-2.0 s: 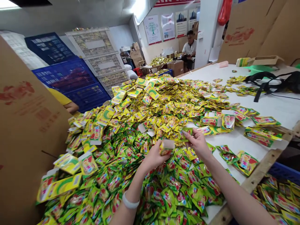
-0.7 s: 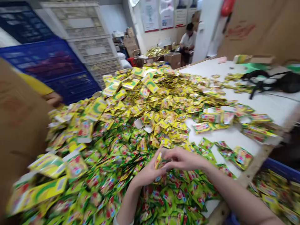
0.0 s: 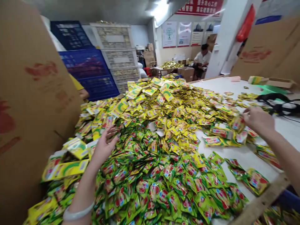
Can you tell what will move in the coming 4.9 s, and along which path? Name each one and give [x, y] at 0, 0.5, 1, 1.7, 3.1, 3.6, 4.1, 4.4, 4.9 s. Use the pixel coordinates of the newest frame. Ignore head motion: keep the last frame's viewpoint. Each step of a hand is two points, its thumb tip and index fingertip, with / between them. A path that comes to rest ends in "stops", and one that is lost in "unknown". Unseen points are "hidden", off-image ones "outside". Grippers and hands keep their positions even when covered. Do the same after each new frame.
small yellow-green carton: [238, 123] [256, 158] stops
small yellow-green carton: [161, 132] [161, 132] [161, 132] [160, 127] [147, 168] [148, 169] [149, 169] [151, 198] [166, 214]
bunch of snack sachets: hidden hidden hidden hidden [175, 178] [176, 197] [192, 178] [181, 196] [182, 190]
left hand: [120, 135]/[115, 126] [142, 139]/[139, 132] [139, 159]/[143, 154] [162, 132]/[160, 122] [159, 174]/[161, 181] [172, 204]/[171, 194] [136, 169]/[135, 172] [140, 224]/[154, 188] outside/[179, 213]
right hand: [236, 107]/[239, 113] [173, 127]/[175, 123] [171, 144]/[167, 142] [165, 135]/[162, 127] [177, 179]/[182, 180] [175, 209]/[173, 181] [186, 180]/[187, 184] [174, 207]/[168, 194] [181, 200]/[181, 191]

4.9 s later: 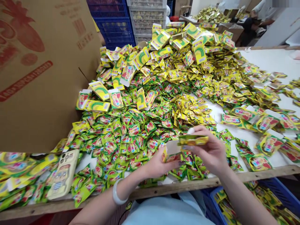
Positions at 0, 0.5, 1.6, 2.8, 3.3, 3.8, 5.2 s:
small yellow-green carton: [172, 152] [170, 157] [291, 120] hidden hidden hidden hidden
small yellow-green carton: [141, 99] [141, 99] [141, 99] [141, 99] [145, 96] [173, 146] [256, 119]
bunch of snack sachets: [193, 140] [181, 150] hidden hidden hidden hidden hidden
bunch of snack sachets: hidden hidden [187, 135] [197, 141] [196, 142] [195, 132] hidden
left hand: [184, 163]/[181, 155] [180, 171]/[182, 152] [177, 122]/[174, 124] [157, 125]/[158, 119] [148, 101]/[135, 92] [188, 163]/[177, 156] [167, 125]/[171, 122]
right hand: [190, 146]/[191, 141] [186, 158]/[180, 157] [185, 131]/[191, 134] [190, 146]/[190, 140] [193, 146]/[194, 147] [193, 137]/[197, 130] [215, 135]/[223, 136]

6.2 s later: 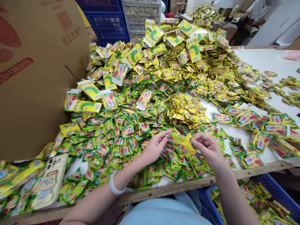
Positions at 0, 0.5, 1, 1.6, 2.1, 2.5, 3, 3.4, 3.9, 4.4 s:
small yellow-green carton: [144, 99] [144, 99] [146, 98] [165, 144] [171, 155] [170, 158] [177, 162] [243, 131] stops
bunch of snack sachets: [186, 144] [178, 147] [193, 141] [187, 148] [193, 138] hidden hidden hidden hidden hidden
bunch of snack sachets: hidden hidden hidden hidden hidden hidden hidden hidden [195, 129] [175, 141]
left hand: [173, 137]/[175, 133] [178, 155]/[182, 143] [146, 103]/[138, 88] [176, 166]/[168, 129] [186, 171]/[177, 160] [181, 170]/[179, 145] [186, 184]/[182, 146] [166, 113]/[166, 108] [177, 150]/[172, 143] [168, 135]/[166, 125]
right hand: [189, 142]/[191, 145] [176, 154]/[174, 138] [187, 143]/[185, 143] [188, 149]/[183, 150] [188, 146]/[188, 142] [183, 158]/[173, 156] [189, 170]/[181, 173] [194, 122]/[196, 112] [203, 129]/[202, 130] [182, 138]/[179, 139]

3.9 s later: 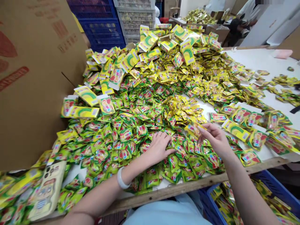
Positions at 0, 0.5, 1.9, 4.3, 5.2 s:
small yellow-green carton: [106, 104] [106, 104] [163, 138] hidden hidden
bunch of snack sachets: [193, 130] [174, 143] [188, 128] hidden hidden
left hand: [176, 151]/[171, 145] [166, 137]/[164, 128] [174, 150]/[171, 145] [169, 149]/[184, 152] [165, 144]/[175, 138]
right hand: [200, 130]/[199, 131] [180, 140]/[178, 141] [187, 135]/[187, 129] [181, 125]/[184, 115] [204, 124]/[204, 125]

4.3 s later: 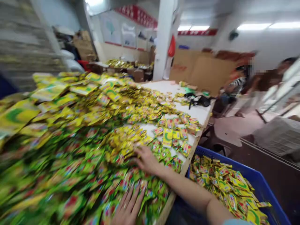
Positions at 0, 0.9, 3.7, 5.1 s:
small yellow-green carton: outside outside hidden [123, 177]
bunch of snack sachets: hidden [147, 152] [110, 168] hidden
left hand: [130, 205]/[145, 192] [121, 203]/[131, 183] unknown
right hand: [133, 162]/[132, 151] [150, 149]/[151, 149] [112, 163]/[112, 166] [126, 167]/[128, 170]

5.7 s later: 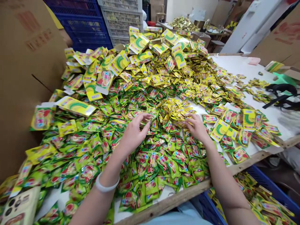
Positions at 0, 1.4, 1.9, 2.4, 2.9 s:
bunch of snack sachets: hidden [179, 117] [177, 121] [178, 123] [176, 129]
left hand: [151, 125]/[153, 120] [164, 122]/[164, 119] [162, 122]/[162, 118] [166, 118]/[160, 108] [174, 124]/[172, 123]
right hand: [183, 123]/[183, 125] [186, 112]/[183, 119] [184, 113]/[180, 119] [186, 115]/[182, 121] [181, 123]/[182, 129]

